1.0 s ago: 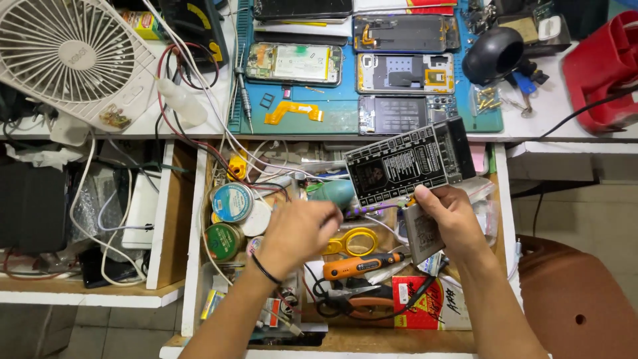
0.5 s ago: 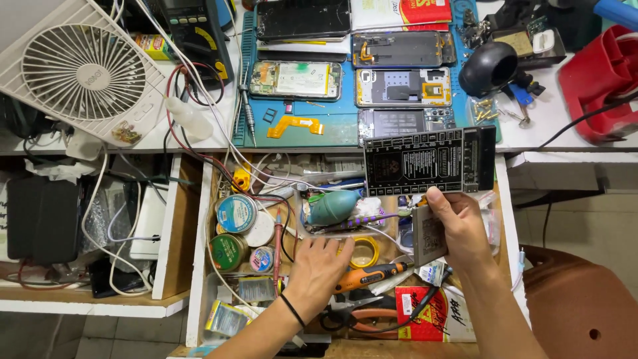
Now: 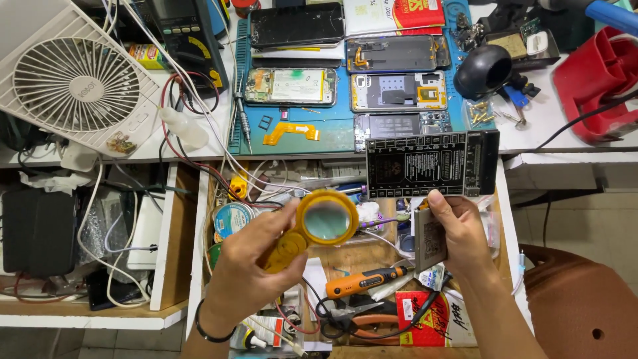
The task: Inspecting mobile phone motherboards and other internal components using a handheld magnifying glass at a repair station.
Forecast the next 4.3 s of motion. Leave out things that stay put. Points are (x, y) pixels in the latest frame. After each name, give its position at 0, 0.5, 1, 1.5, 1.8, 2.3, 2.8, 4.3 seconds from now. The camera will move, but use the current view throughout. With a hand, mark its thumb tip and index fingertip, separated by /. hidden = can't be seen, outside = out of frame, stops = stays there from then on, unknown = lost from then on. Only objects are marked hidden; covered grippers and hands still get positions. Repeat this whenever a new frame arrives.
yellow magnifying glass: (314, 227) (359, 218) (362, 229) (366, 232) (368, 230) (369, 233) (369, 235) (374, 233)
black battery activation board: (433, 164) (431, 169) (437, 172) (437, 173) (430, 177) (427, 178) (428, 179) (411, 184)
gray phone battery: (429, 238) (427, 243) (429, 248) (429, 251) (426, 257) (424, 260) (425, 260) (413, 272)
left hand: (305, 255)/(295, 200) (351, 245)/(337, 210) (349, 260)/(332, 225) (350, 262)/(334, 229) (354, 260)/(339, 226) (354, 263)/(339, 228) (353, 263)/(338, 231) (357, 261)/(344, 228)
right hand: (433, 194)/(431, 216) (430, 199)/(426, 220) (435, 199)/(421, 231) (435, 203)/(419, 229) (428, 209)/(415, 228) (425, 209)/(411, 230) (427, 210)/(414, 232) (414, 215)/(403, 240)

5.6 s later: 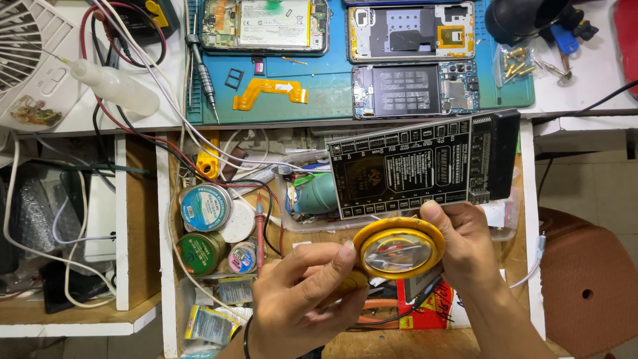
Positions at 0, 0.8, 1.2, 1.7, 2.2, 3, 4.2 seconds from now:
yellow magnifying glass: (387, 254) (375, 251) (386, 252) (385, 248) (386, 251) (397, 256) (383, 277)
left hand: (362, 280)/(348, 250) (356, 276)/(339, 244) (362, 280)/(347, 248) (365, 276)/(349, 242) (363, 277)/(365, 241) (364, 282)/(379, 226) (343, 314)/(373, 222)
right hand: (425, 205)/(428, 246) (422, 207)/(426, 238) (421, 207)/(416, 233) (424, 226)/(417, 222) (402, 228)/(403, 220) (406, 223)/(406, 225) (406, 208)/(402, 228)

